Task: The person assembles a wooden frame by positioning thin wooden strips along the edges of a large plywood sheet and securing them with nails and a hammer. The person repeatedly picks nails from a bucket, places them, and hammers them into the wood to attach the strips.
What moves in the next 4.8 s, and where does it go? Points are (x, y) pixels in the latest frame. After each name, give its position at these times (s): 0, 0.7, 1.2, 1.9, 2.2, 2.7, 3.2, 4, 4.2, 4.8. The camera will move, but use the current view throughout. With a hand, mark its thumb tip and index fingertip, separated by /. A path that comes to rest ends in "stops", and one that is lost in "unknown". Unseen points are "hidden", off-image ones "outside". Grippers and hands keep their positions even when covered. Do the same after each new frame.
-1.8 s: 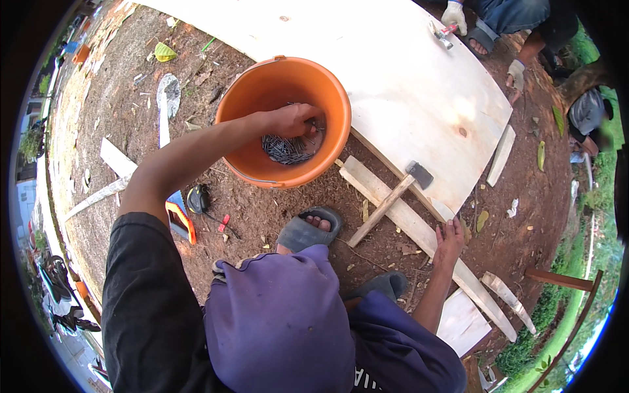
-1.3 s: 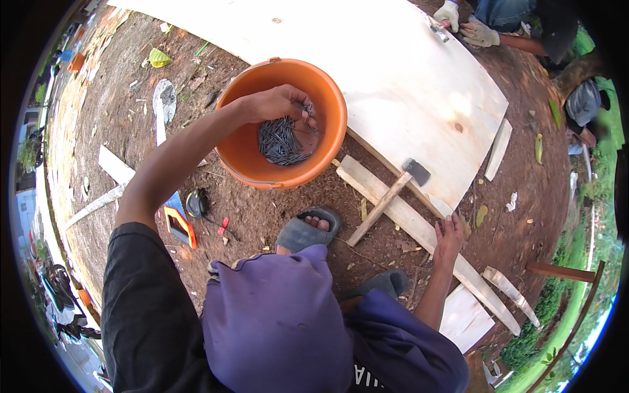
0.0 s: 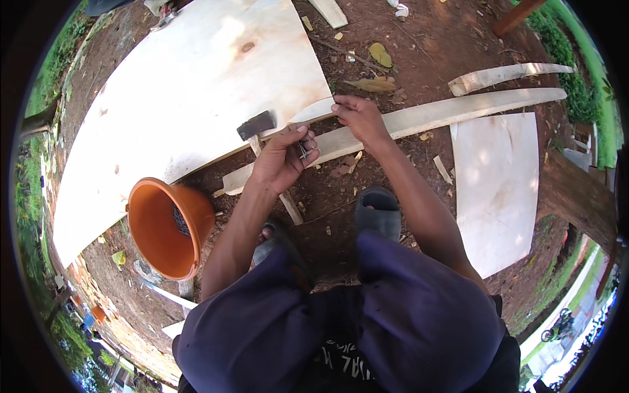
wooden-handled hatchet: (261, 153) (261, 153) (261, 153) (256, 147) (279, 165) (371, 178) (362, 123) (355, 110) (357, 118) (355, 127)
small bunch of nails: (302, 149) (305, 104) (311, 104) (311, 100) (312, 99) (313, 105) (318, 105) (319, 107) (322, 106) hidden
left hand: (302, 129)/(306, 126) (320, 102)/(318, 99) (323, 104)/(320, 100) (321, 103)/(318, 99) (321, 101)/(319, 100) (320, 107)/(320, 103) (324, 105)/(323, 100) (323, 108)/(322, 102) (326, 108)/(324, 103) (291, 95)/(291, 79)
right hand: (332, 107)/(333, 101) (333, 108)/(332, 101) (333, 108)/(332, 101) (277, 195)/(281, 171) (295, 198)/(302, 180) (383, 218)/(385, 204) (373, 161)/(379, 153) (363, 148)/(373, 150) (367, 149)/(377, 154) (366, 152)/(376, 158)

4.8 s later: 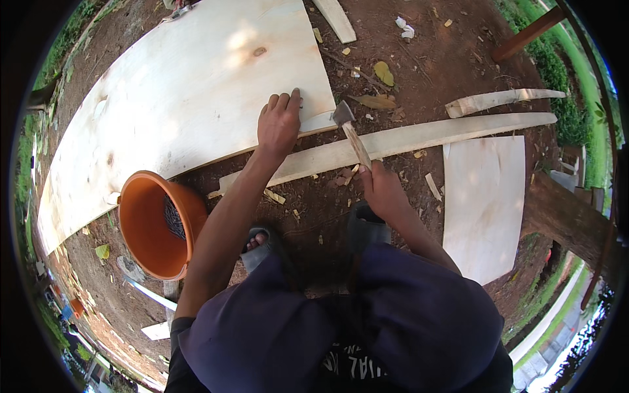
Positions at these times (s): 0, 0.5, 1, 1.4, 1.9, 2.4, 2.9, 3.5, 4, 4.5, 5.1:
wooden-handled hatchet: (356, 143) (350, 139) (367, 134) (359, 120) (420, 90) (547, 118) (365, 158) (354, 166) (387, 140) (420, 129) (420, 129)
short wooden block: (335, 18) (335, 18) (335, 18) (335, 18) (335, 18) (335, 18) (335, 18) (335, 18) (335, 18) (333, 13) (353, 85)
thin wooden strip: (246, 151) (246, 151) (246, 151) (246, 151) (246, 151) (246, 151) (246, 151) (284, 139) stops
left hand: (296, 106)/(298, 90) (296, 111)/(299, 92) (298, 112)/(302, 93) (297, 112)/(301, 92) (290, 111)/(291, 91) (291, 118)/(294, 97) (300, 137)/(294, 147) (265, 124)/(270, 138) (268, 126)/(269, 143) (257, 129)/(277, 150) (257, 132)/(276, 151)
right hand: (363, 168)/(372, 174) (365, 166)/(373, 166) (374, 157)/(385, 159) (363, 157)/(378, 154) (401, 143)/(407, 137) (473, 165)/(439, 139) (371, 184)/(375, 196) (358, 186)/(351, 200) (385, 173)/(390, 171) (337, 61)/(352, 45) (362, 101)/(379, 98)

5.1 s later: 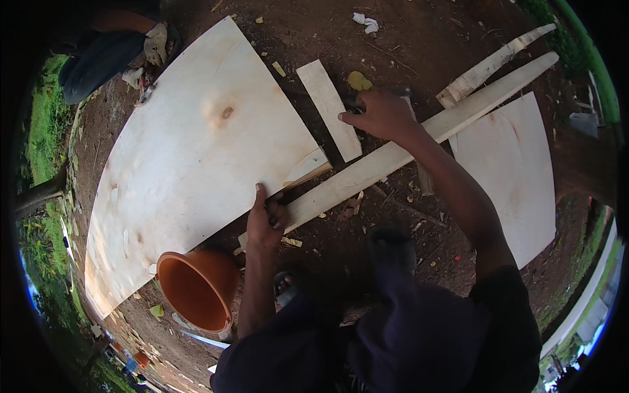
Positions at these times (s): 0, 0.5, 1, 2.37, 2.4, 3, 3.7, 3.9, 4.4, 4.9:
short wooden block: (329, 110) (319, 115) (309, 116) stops
thin wooden strip: (280, 193) (284, 191) (278, 196) (249, 217) (248, 217) (254, 204) (260, 200) stops
left hand: (256, 185)/(280, 196) (249, 186)/(275, 194) (254, 184)/(278, 194) (223, 235)/(228, 227) (222, 235)/(227, 228) (229, 222)/(234, 213) (251, 205)/(256, 196) (250, 205)/(258, 192) (247, 209)/(250, 194) (239, 215)/(256, 208)
right hand: (344, 123)/(364, 109) (319, 112)/(330, 102) (328, 176)/(322, 148) (321, 170)/(315, 119) (321, 170)/(314, 119) (307, 122)/(314, 126) (315, 115)/(309, 122) (316, 115)/(310, 121) (313, 118)/(319, 128) (312, 120)/(310, 123)

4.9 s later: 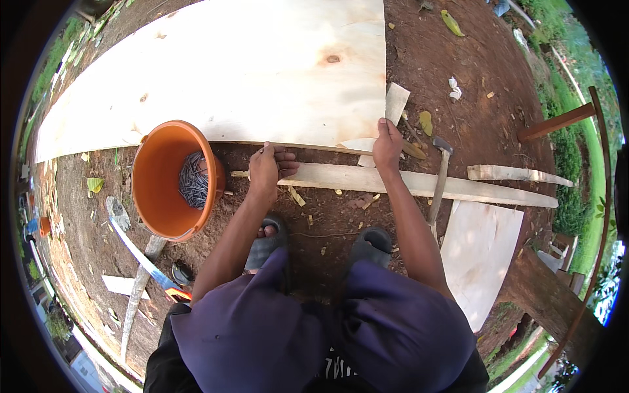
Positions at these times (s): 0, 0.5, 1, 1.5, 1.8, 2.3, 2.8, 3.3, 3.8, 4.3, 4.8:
orange plastic bucket: (177, 181) (177, 181) (177, 181) (177, 181) (177, 181) (177, 181) (177, 181) (177, 181) (177, 181) (177, 181) (174, 202)
wooden-handled hatchet: (441, 179) (441, 179) (444, 170) (413, 161) (390, 171) (406, 161) (439, 144) (422, 170) (407, 170) (431, 184) (431, 184)
left hand: (268, 143)/(284, 149) (341, 114)/(347, 93) (337, 115)/(339, 94) (339, 117)/(339, 95) (338, 116)/(336, 93) (342, 108)/(339, 86) (333, 117)/(330, 94) (334, 117)/(331, 94) (329, 116)/(329, 102) (195, 238)/(207, 240) (137, 226)/(138, 223)
right hand: (383, 119)/(375, 120) (383, 123)/(377, 124) (435, 189)/(451, 184) (414, 198)/(407, 201) (398, 202)/(402, 205) (406, 196)/(408, 203) (427, 188)/(423, 196) (409, 202)/(406, 204) (407, 198)/(408, 202) (395, 171)/(403, 160) (389, 168)/(392, 162)

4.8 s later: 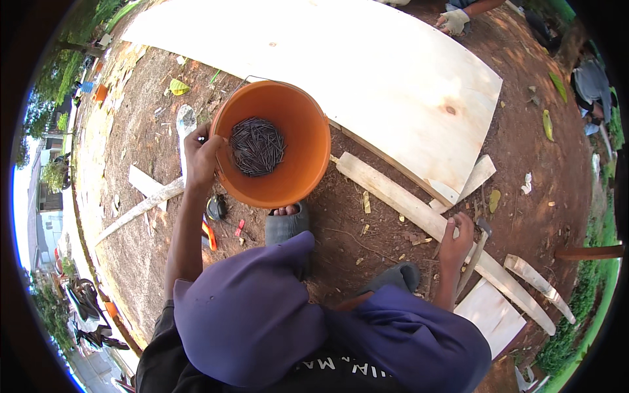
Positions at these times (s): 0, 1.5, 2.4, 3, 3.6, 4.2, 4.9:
orange plastic bucket: (269, 143) (259, 52) stops
wooden-handled hatchet: (478, 251) (456, 237) (431, 215) (448, 191) (439, 192) stops
small bunch of nails: hidden hidden hidden hidden (341, 161) (358, 166) (356, 162)
large plywood sheet: (354, 69) (354, 69) (354, 69) (354, 69) (354, 69) (368, 95) (364, 92)
left hand: (221, 140)/(224, 138) (303, 143)/(298, 141) (340, 132)/(344, 105) (320, 132)/(329, 135) (347, 141)/(357, 149) (357, 146)/(367, 154) (355, 141)/(369, 152)
right hand: (452, 221)/(456, 218) (464, 246)/(448, 244) (453, 237)/(438, 236) (465, 216)/(476, 219) (466, 194)/(463, 195) (477, 198)/(473, 196) (469, 198)/(465, 200)

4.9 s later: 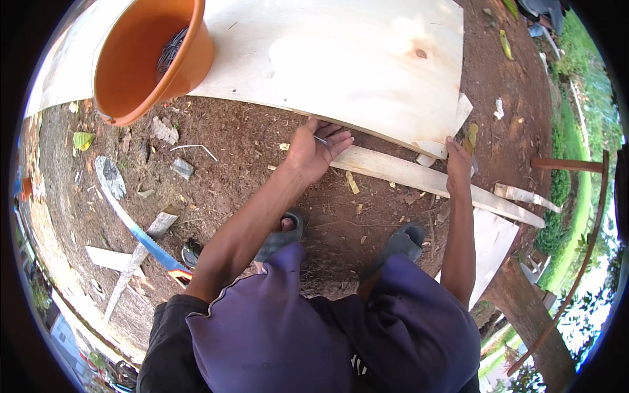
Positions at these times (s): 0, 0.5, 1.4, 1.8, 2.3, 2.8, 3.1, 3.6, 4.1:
small bunch of nails: (320, 140) (312, 140) (315, 145) (309, 145) (317, 145) (320, 145) (320, 145) (320, 146) (316, 153)
short wooden block: (460, 115) (460, 115) (428, 159) (499, 145) (470, 209) (333, 133) (297, 123) (282, 117) (283, 116)
right hand: (448, 139)/(442, 139) (449, 132)/(482, 120) (453, 109)/(457, 106) (520, 145)/(537, 153) (508, 237)/(508, 228) (381, 151)/(386, 148) (355, 141)/(355, 137) (356, 133)/(349, 132) (393, 152)/(387, 150)

